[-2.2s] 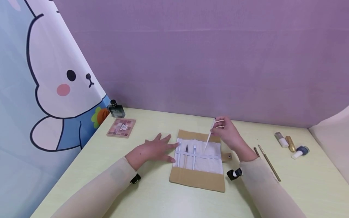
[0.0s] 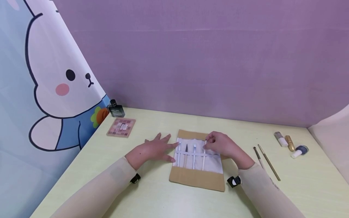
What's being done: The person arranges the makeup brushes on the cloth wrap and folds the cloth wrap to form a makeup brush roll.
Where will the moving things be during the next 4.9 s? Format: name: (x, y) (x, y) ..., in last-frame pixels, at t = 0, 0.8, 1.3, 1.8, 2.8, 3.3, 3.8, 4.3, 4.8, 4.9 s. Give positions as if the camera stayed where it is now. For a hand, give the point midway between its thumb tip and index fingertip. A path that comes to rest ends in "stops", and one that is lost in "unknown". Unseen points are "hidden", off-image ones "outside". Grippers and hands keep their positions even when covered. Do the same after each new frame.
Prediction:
cream makeup brush with dark bristles: (262, 164) (262, 164) (262, 164) (262, 164) (262, 164) (264, 167) (262, 167) (257, 162) (245, 155) (241, 152)
right hand: (204, 145) (205, 144) (215, 139) (234, 134) (257, 148) (257, 151) (256, 151) (251, 147) (241, 140) (239, 138)

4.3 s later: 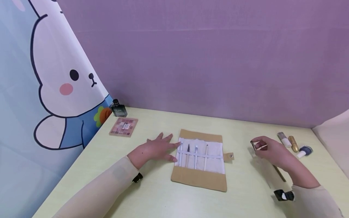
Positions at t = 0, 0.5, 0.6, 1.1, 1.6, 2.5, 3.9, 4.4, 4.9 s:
cream makeup brush with dark bristles: (260, 162) (247, 155) (243, 153) (229, 142) (222, 135) (216, 138) (212, 156) (212, 158) (212, 159)
right hand: (254, 147) (243, 140) (241, 139) (232, 129) (226, 123) (219, 126) (211, 144) (211, 149) (213, 144)

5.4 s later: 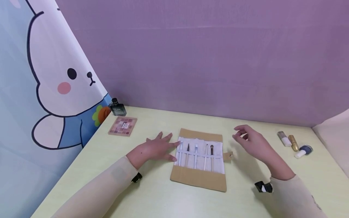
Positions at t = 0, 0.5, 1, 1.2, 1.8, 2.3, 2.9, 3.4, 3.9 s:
gold makeup brush: (273, 163) (273, 163) (273, 163) (273, 163) (273, 165) (271, 164) (259, 154) (245, 148) (230, 138)
right hand: (233, 132) (254, 134) (265, 142) (266, 145) (264, 150) (262, 148) (252, 140) (241, 133) (229, 125)

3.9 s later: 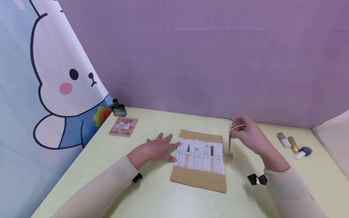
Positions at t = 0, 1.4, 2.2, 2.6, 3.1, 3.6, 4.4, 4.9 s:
tan cloth brush wrap with white lining: (200, 160) (200, 160) (200, 160) (200, 160) (199, 160) (199, 160) (199, 159) (196, 152)
slim white makeup brush: (206, 158) (206, 158) (206, 158) (206, 158) (206, 158) (206, 158) (206, 158) (201, 143)
cream makeup brush with dark bristles: (212, 159) (212, 159) (212, 159) (212, 159) (212, 159) (212, 159) (212, 159) (206, 143)
gold makeup brush: (230, 139) (220, 144) (218, 155) (218, 158) (218, 160) (218, 160) (218, 160) (211, 141)
right hand: (229, 126) (221, 130) (217, 142) (217, 146) (218, 140) (218, 139) (216, 140) (199, 155)

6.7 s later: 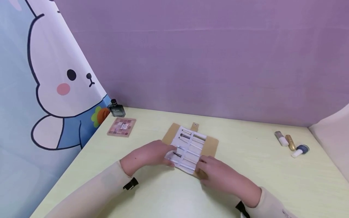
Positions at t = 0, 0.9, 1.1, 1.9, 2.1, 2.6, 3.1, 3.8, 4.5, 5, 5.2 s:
left hand: (174, 159) (165, 164) (165, 164) (168, 155) (170, 152) (173, 144) (173, 146) (173, 147) (173, 156) stops
right hand: (198, 180) (209, 172) (209, 171) (214, 160) (213, 156) (213, 150) (211, 153) (212, 154) (205, 161) stops

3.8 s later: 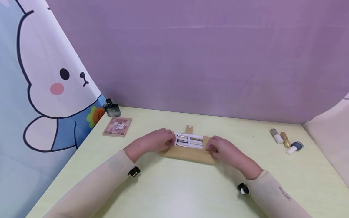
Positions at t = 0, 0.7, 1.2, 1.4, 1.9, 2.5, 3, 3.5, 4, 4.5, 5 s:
cream makeup brush with dark bristles: (190, 143) (189, 143) (190, 143) (189, 143) (188, 153) hidden hidden hidden hidden hidden hidden
gold makeup brush: (191, 138) (190, 139) (191, 139) (190, 139) (189, 148) hidden hidden hidden hidden hidden hidden
left hand: (170, 146) (170, 156) (169, 155) (170, 155) (168, 157) (172, 146) (171, 146) (170, 146) (180, 152) (182, 144) (183, 148)
right hand: (209, 152) (202, 160) (204, 159) (204, 159) (207, 161) (206, 150) (205, 149) (202, 146) (193, 143) (191, 145) (193, 148)

